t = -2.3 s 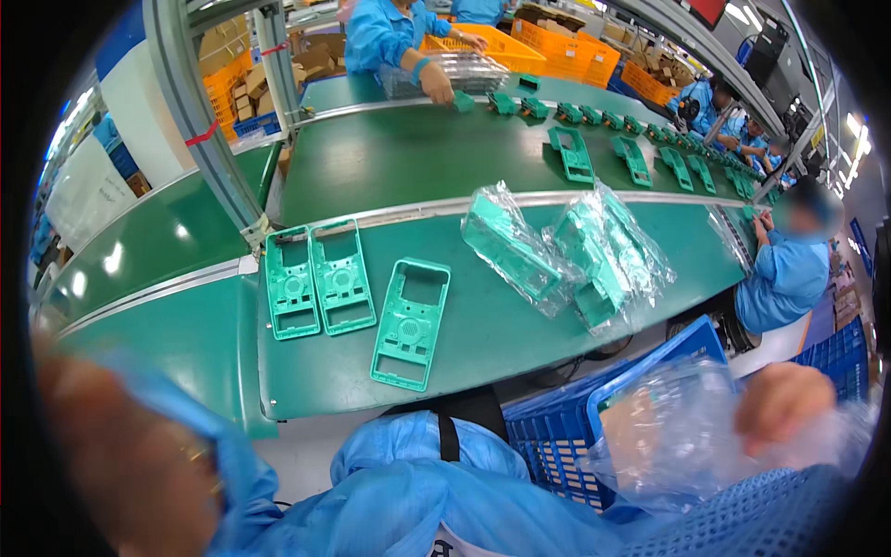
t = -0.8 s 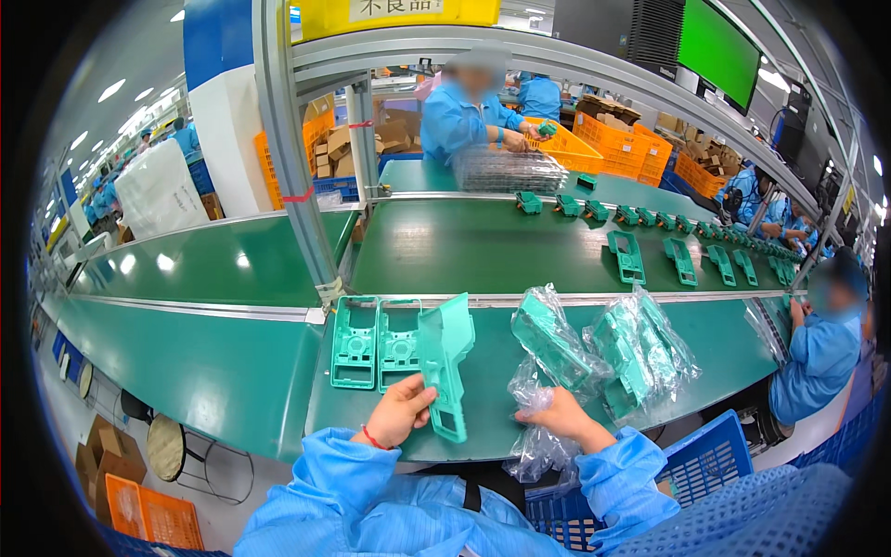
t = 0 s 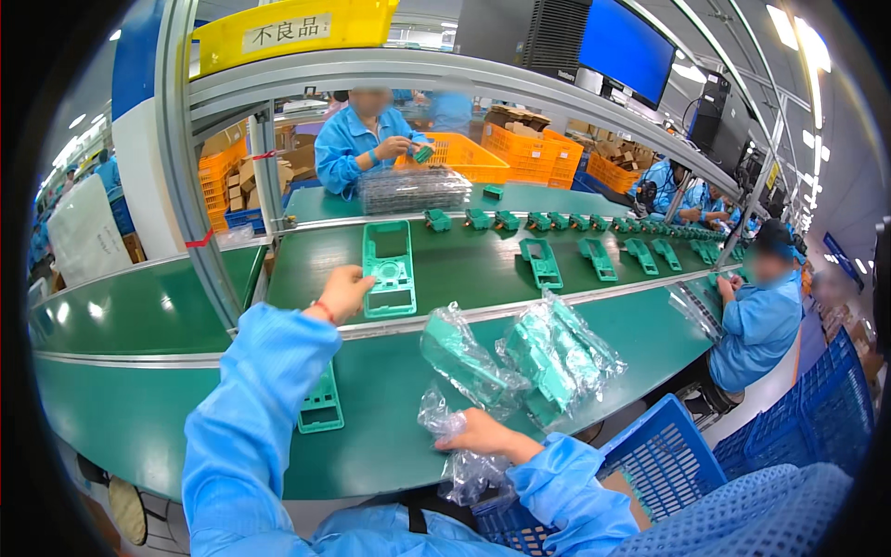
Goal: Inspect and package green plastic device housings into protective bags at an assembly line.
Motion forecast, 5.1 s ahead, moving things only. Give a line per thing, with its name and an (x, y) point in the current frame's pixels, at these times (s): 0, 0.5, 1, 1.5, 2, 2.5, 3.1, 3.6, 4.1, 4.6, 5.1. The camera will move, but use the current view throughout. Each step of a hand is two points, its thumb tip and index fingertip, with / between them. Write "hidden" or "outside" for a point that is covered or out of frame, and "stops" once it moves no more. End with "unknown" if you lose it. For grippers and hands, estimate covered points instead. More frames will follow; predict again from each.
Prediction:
green plastic housing: (388, 269) (435, 272) stops
green plastic housing: (319, 394) (319, 394) (319, 394) (319, 394) (313, 377) (338, 369) (350, 282) stops
green plastic housing: (466, 362) (466, 362) (466, 362) (466, 362) (466, 362) (466, 362) (466, 362) (459, 358) (434, 364) (393, 414) (412, 418)
bunch of clear plastic bags: (462, 453) (473, 455) (469, 451) (473, 442) (473, 442) (469, 441) (469, 443) (495, 425) (484, 423) (474, 436) (461, 432)
clear plastic bag: (472, 365) (472, 365) (472, 365) (472, 365) (472, 365) (472, 365) (472, 365) (460, 360) (432, 360) (397, 411) (415, 414)
left hand: (374, 278)/(374, 285) (421, 282)/(418, 275) (358, 304)/(353, 292) (301, 397)/(285, 397) (338, 425)/(327, 401) (341, 422)/(341, 392) (343, 320)/(346, 295) (429, 416)/(431, 392) (411, 437)/(413, 418) (376, 452)/(382, 423) (363, 465)/(359, 426)
right hand: (440, 447)/(441, 433) (443, 449)/(442, 434) (444, 452)/(442, 435) (455, 431)/(455, 416) (455, 433)/(455, 421) (452, 433)/(452, 422) (451, 434)/(450, 422) (498, 397)/(500, 382) (470, 397)/(468, 385) (454, 383)/(450, 371) (462, 374)/(463, 372)

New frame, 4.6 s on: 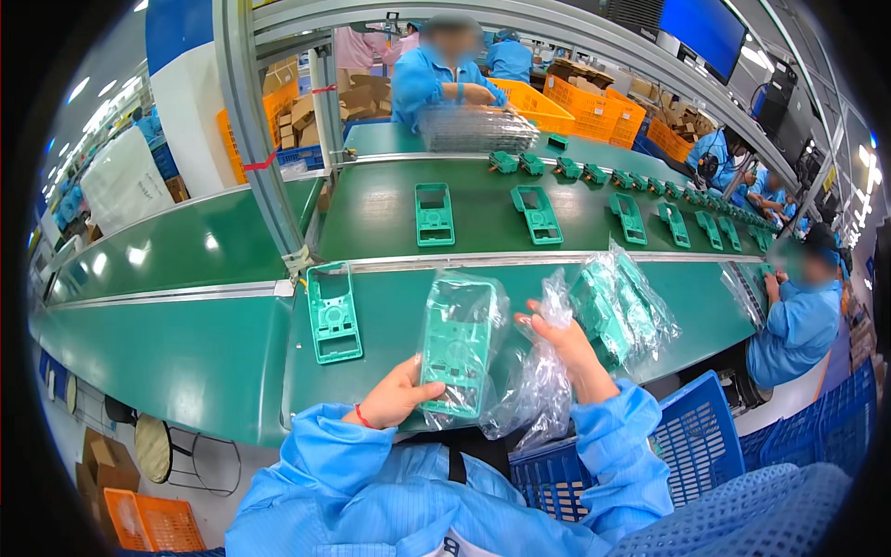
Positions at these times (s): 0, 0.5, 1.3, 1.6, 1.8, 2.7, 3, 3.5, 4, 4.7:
green plastic housing: (458, 347) (475, 353) (426, 349) (422, 337) (427, 340) (451, 349) (450, 353) (443, 353) (429, 294) (373, 216)
bunch of clear plastic bags: (539, 376) (524, 371) (559, 329) (527, 438) (471, 413) (482, 404) (490, 405) (496, 406) (505, 389) (494, 390)
clear plastic bag: (464, 344) (479, 349) (510, 319) (490, 465) (437, 439) (433, 442) (439, 447) (443, 443) (445, 403) (434, 398)
left hand: (441, 384)/(449, 354) (425, 397)/(423, 357) (376, 395)/(395, 385) (379, 383)/(398, 377) (383, 385)/(401, 375) (422, 401)/(428, 377) (415, 397)/(412, 363) (400, 384)/(390, 354) (375, 310)/(391, 306) (347, 228)/(344, 225)
right hand: (528, 319)/(523, 307) (533, 312)/(533, 311) (589, 303)/(599, 301) (523, 425)/(508, 385) (455, 375)/(461, 340) (481, 344)/(483, 340) (484, 357)/(483, 343) (489, 364)/(490, 342) (492, 352)/(496, 331) (473, 365)/(473, 353)

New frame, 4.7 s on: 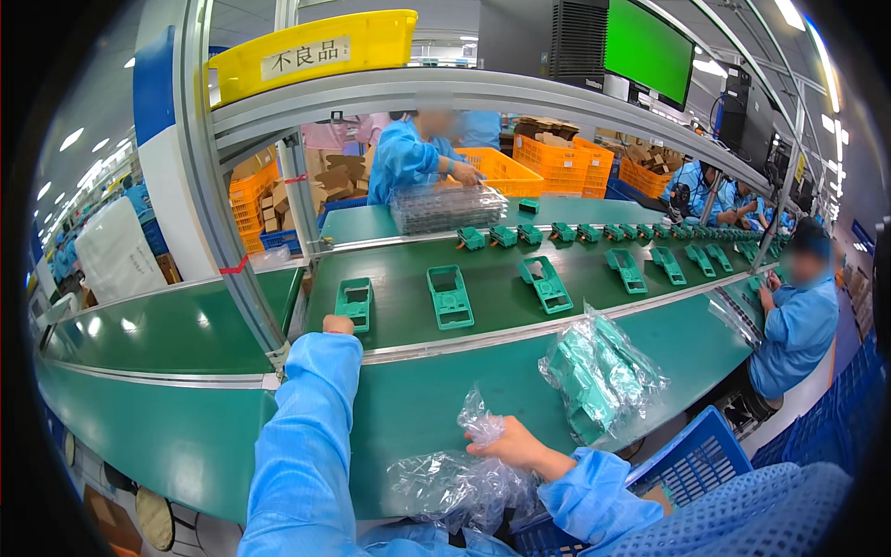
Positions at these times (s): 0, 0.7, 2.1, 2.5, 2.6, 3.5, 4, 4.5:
green plastic housing: hidden hidden (525, 409) (439, 438) stops
bunch of clear plastic bags: (487, 473) (494, 459) (593, 452) (518, 442) (515, 442) (515, 448) stops
clear plastic bag: hidden hidden (513, 408) (430, 440) stops
left hand: (330, 318)/(326, 315) (478, 488)/(472, 445) (427, 436)/(428, 414) (397, 461)/(396, 438) (394, 463)/(396, 442) (384, 456)/(401, 457) (380, 452)/(398, 457) (378, 449)/(396, 457)
right hand: (463, 453)/(463, 440) (493, 409)/(496, 401) (593, 427)/(606, 419) (503, 410)/(510, 405) (500, 410)/(504, 406) stops

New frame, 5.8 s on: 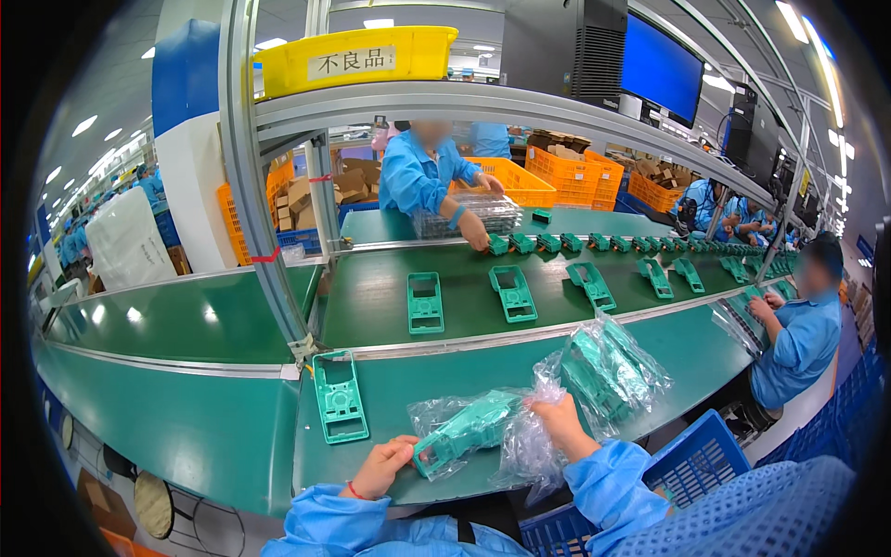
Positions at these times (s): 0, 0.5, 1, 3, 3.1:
green plastic housing: (466, 432) (429, 449) (424, 403) (365, 300) (368, 297)
bunch of clear plastic bags: (532, 443) (542, 436) (506, 468) (506, 459) (509, 459)
clear plastic bag: (457, 432) (481, 413) (452, 445) (428, 434) (428, 434)
left hand: (409, 447)/(426, 455) (364, 438)/(386, 458) (418, 456)/(427, 448) (385, 334)/(375, 330) (389, 334)/(379, 330)
right hand: (527, 404)/(528, 398) (544, 397)/(547, 385) (479, 440)/(479, 411) (479, 431)/(476, 421) (481, 431)/(478, 421)

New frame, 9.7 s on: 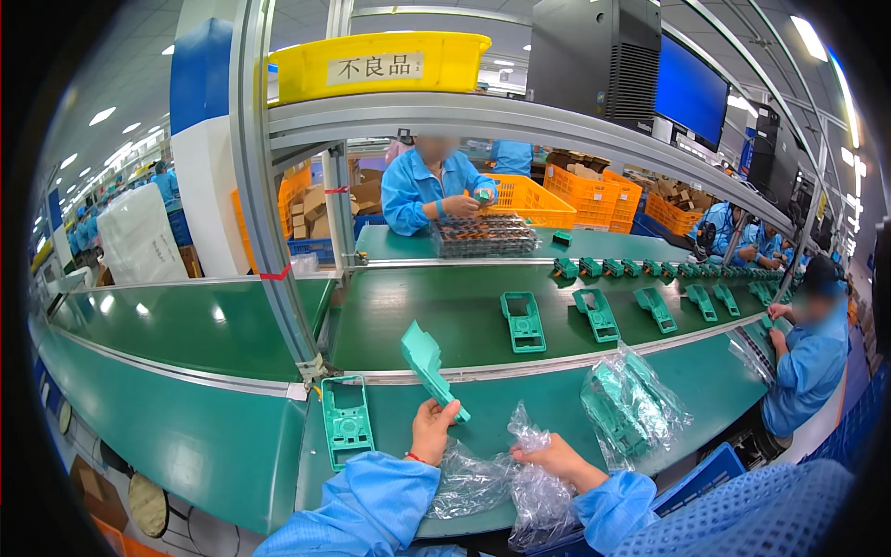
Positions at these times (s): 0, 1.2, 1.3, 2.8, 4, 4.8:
green plastic housing: (430, 369) (431, 370) (431, 369) (442, 337) stops
bagged green plastic housing: hidden hidden hidden (631, 404) (478, 421) (467, 496)
bunch of clear plastic bags: (536, 485) (536, 487) (535, 487) (532, 486) (525, 515) (548, 507)
left hand: (454, 403)/(446, 397) (451, 402)/(448, 397) (451, 398)/(450, 396) (477, 441)/(468, 409) (480, 503)/(470, 453) (452, 495)/(473, 490)
right hand: (515, 455)/(514, 447) (514, 457)/(514, 447) (513, 457)/(513, 444) (516, 452)/(523, 429) (500, 457)/(490, 444) (531, 456)/(507, 427)

